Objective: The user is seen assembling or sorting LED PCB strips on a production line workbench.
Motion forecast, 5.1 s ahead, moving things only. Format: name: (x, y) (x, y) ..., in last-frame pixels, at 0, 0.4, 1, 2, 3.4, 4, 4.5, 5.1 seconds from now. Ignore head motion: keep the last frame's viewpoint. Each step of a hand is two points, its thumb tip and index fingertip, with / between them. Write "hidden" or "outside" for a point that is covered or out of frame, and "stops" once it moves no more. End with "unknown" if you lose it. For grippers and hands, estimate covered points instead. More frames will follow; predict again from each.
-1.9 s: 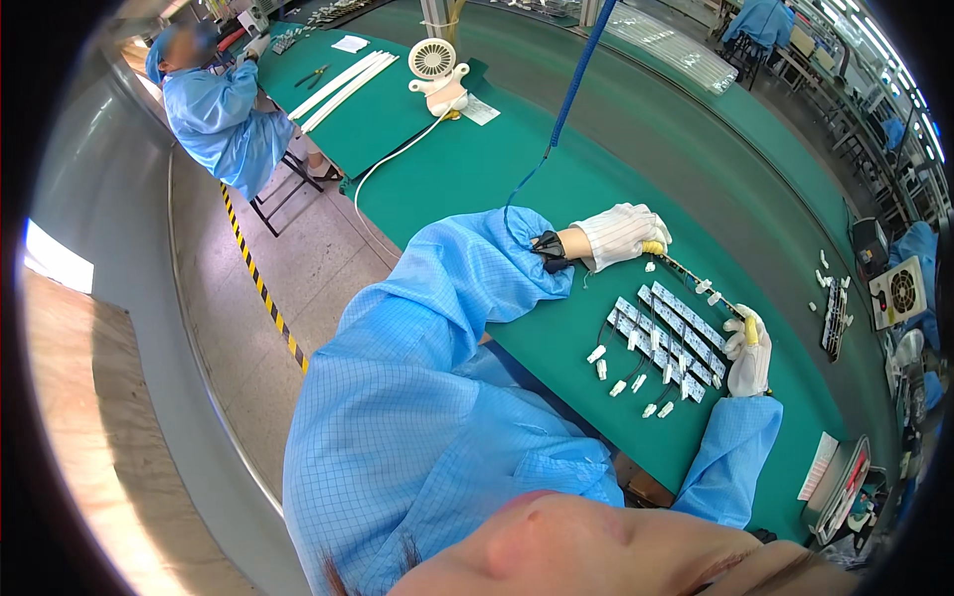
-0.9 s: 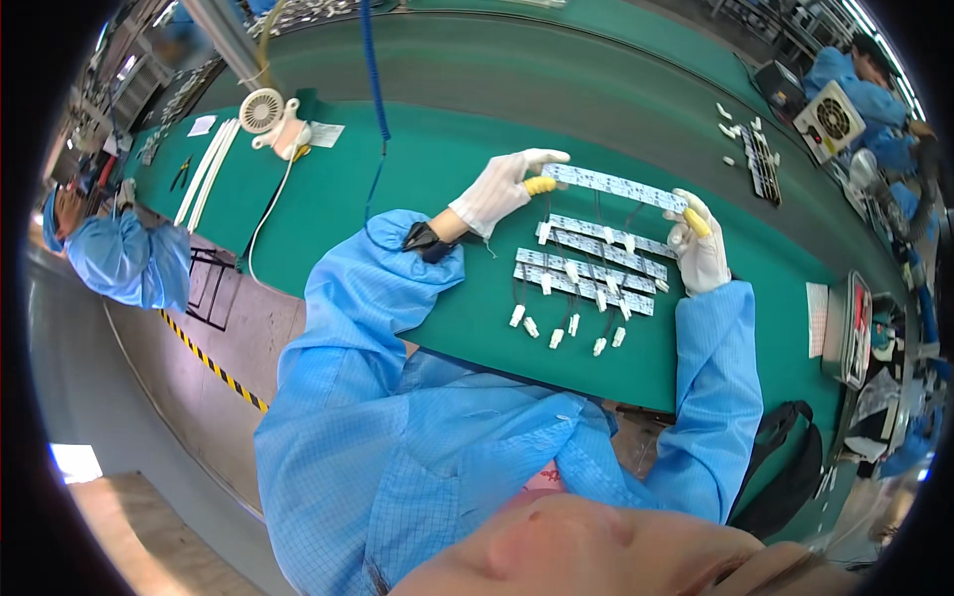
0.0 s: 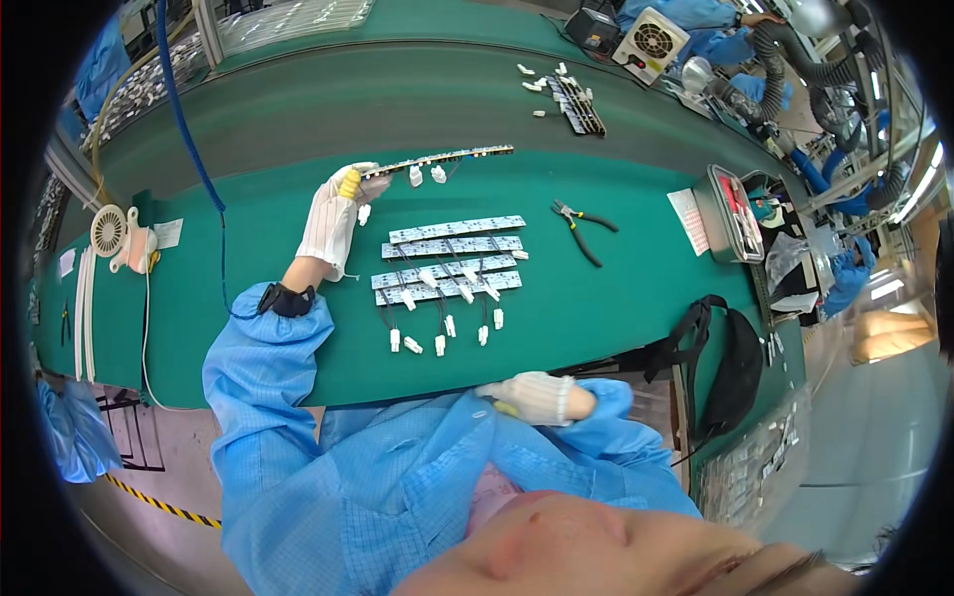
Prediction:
LED circuit strip with white connectors: (435, 159) (435, 162) (445, 165) (444, 170) (438, 164) (416, 171) (416, 172) (417, 139)
left hand: (357, 164)/(378, 168) (358, 170)/(377, 170) (362, 172)/(383, 169) (363, 176)/(383, 174) (356, 177)/(370, 175) (362, 177)/(373, 173) (361, 186)/(374, 177) (350, 170)/(364, 164)

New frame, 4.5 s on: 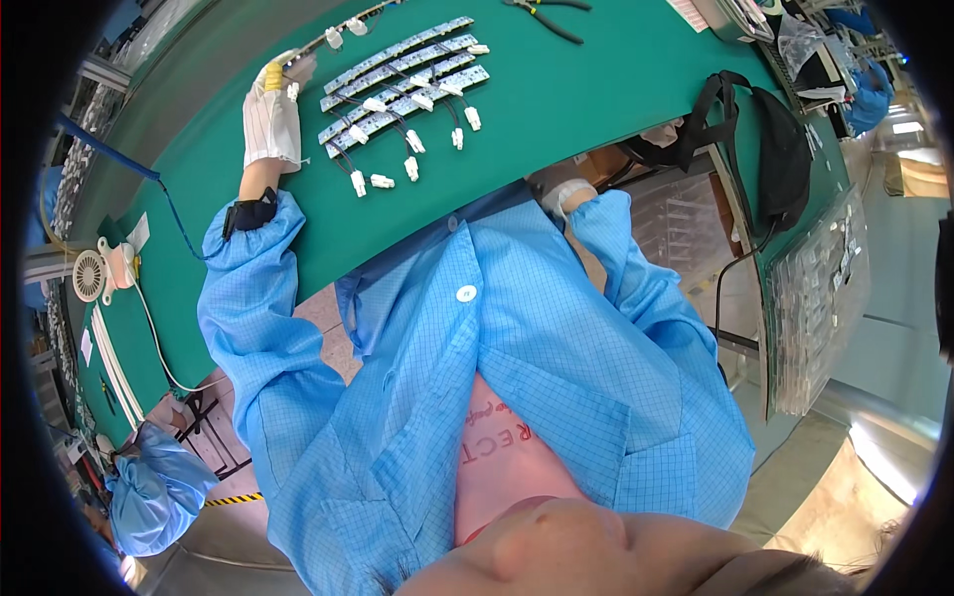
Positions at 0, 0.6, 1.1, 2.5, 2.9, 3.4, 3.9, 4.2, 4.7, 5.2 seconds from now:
LED circuit strip with white connectors: (340, 28) (331, 1) (304, 14) (366, 8) (356, 14) (366, 16) (372, 20) (369, 19) (361, 20) (355, 17)
stack of LED circuit strips: outside outside outside (375, 28) stops
left hand: (287, 68)/(299, 55) (272, 62)/(287, 51) (254, 86)/(277, 70) (289, 64)/(285, 47) (295, 78)/(283, 56) (303, 78)/(285, 48) (311, 81)/(289, 48) (308, 82)/(285, 48) (301, 76)/(282, 48) (277, 68)/(276, 61)
right hand: (535, 199)/(537, 192) (568, 115)/(546, 85) outside outside outside outside outside outside outside outside

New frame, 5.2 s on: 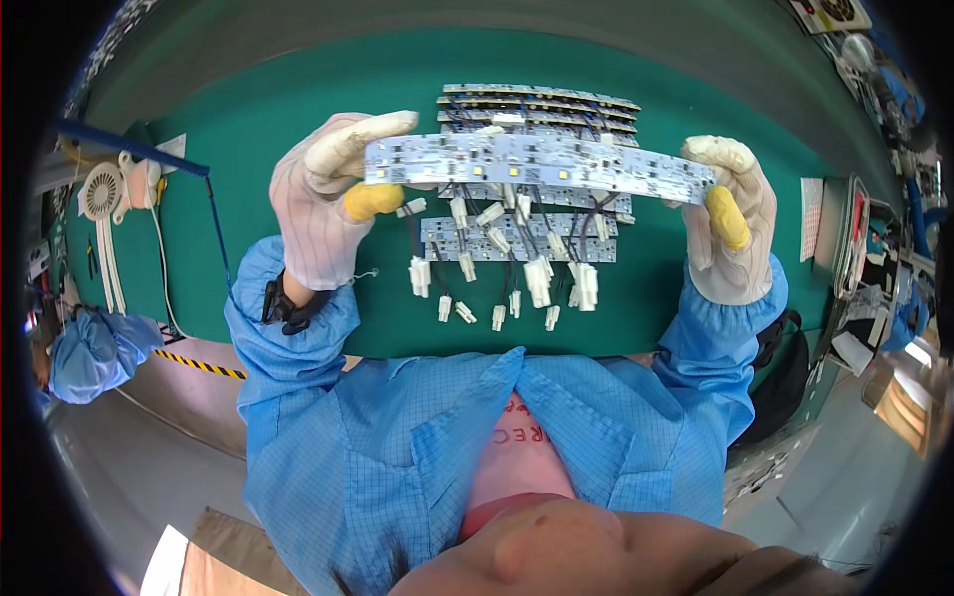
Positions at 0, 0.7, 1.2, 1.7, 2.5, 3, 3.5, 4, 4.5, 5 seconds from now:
LED circuit strip with white connectors: (540, 161) (561, 144) (551, 144) (521, 136) (523, 135) (532, 141) (532, 137) (543, 141) (526, 133) (520, 123)
left hand: (409, 187)/(406, 119) (381, 116)/(381, 86) (381, 164)/(370, 94) (403, 127)/(386, 78) (391, 119)/(380, 71) (379, 167)/(381, 93) (354, 128)/(372, 91) (354, 123)/(394, 109) (360, 121)/(395, 96) (362, 114)/(399, 84)
right hand: (720, 187)/(700, 139) (716, 207)/(669, 143) (726, 194)/(673, 124) (717, 198)/(679, 134) (695, 188)/(668, 126) (674, 140)/(652, 111) (668, 176)/(654, 154) (686, 143)/(656, 151) (699, 143)/(657, 135) (693, 163)/(651, 111)

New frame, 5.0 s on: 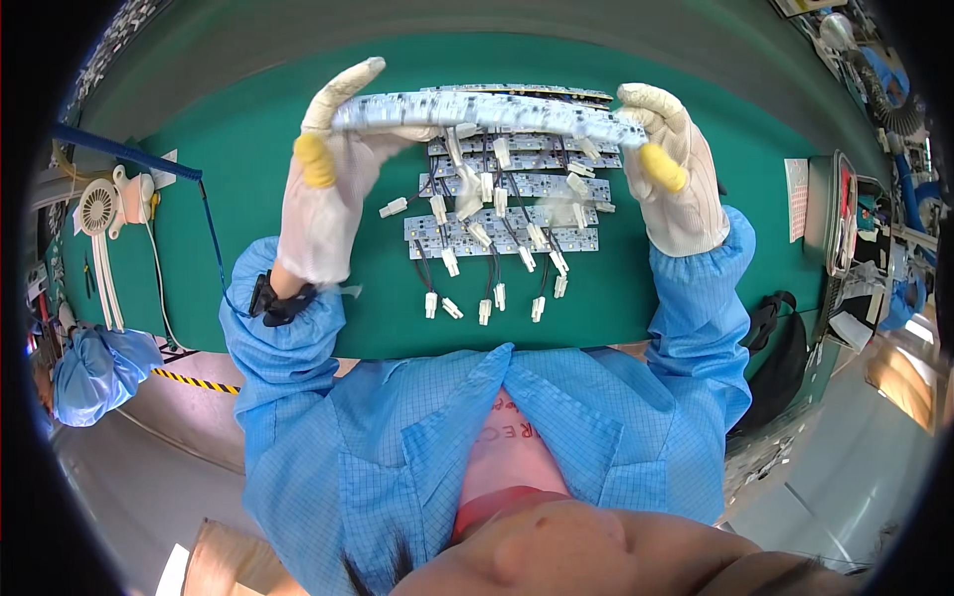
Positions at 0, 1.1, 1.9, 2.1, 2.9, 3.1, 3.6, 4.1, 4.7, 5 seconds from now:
LED circuit strip with white connectors: (489, 112) (286, 113) stops
LED circuit strip with white connectors: hidden (465, 132) (523, 138) (517, 141) (503, 133) (500, 130) (503, 145) (516, 144) stops
left hand: (344, 115)/(380, 87) (316, 107)/(376, 88) (423, 188)/(410, 126) (425, 192)/(414, 125) (370, 158)/(366, 104) (369, 157)/(365, 104) (387, 175)/(381, 112) (420, 201)/(404, 130) (418, 200)/(409, 126) (405, 202)/(398, 128)
right hand: (666, 143)/(625, 98) (572, 167)/(584, 138) (670, 136)/(643, 104) (662, 129)/(641, 106) (626, 138)/(606, 111) (631, 133)/(610, 109) (645, 141)/(624, 107) (658, 135)/(646, 108) (666, 150)/(654, 116) (670, 151)/(659, 115)

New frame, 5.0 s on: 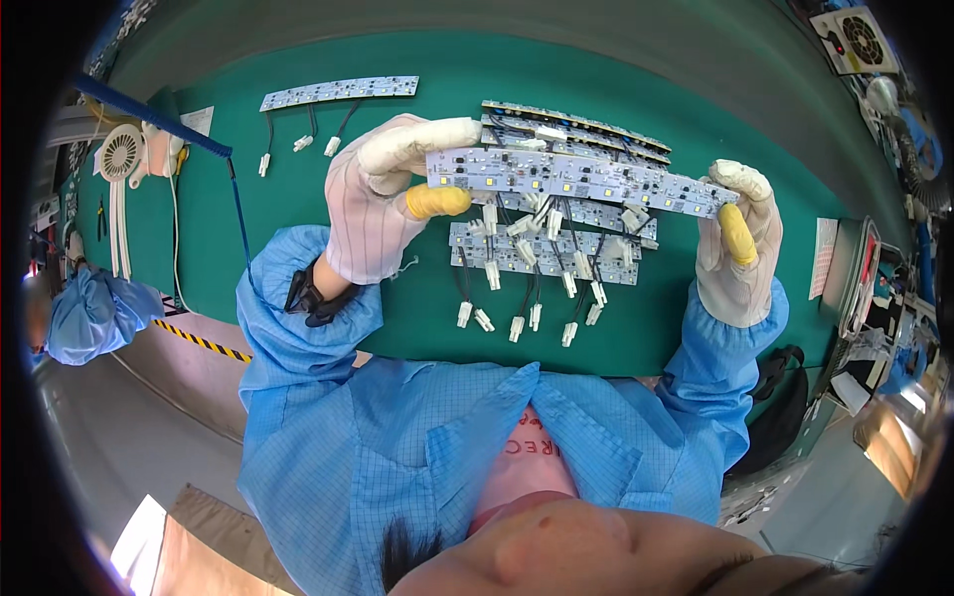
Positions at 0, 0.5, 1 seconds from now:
left hand: (470, 214)/(470, 132) (466, 199)/(469, 127) (457, 189)/(457, 114)

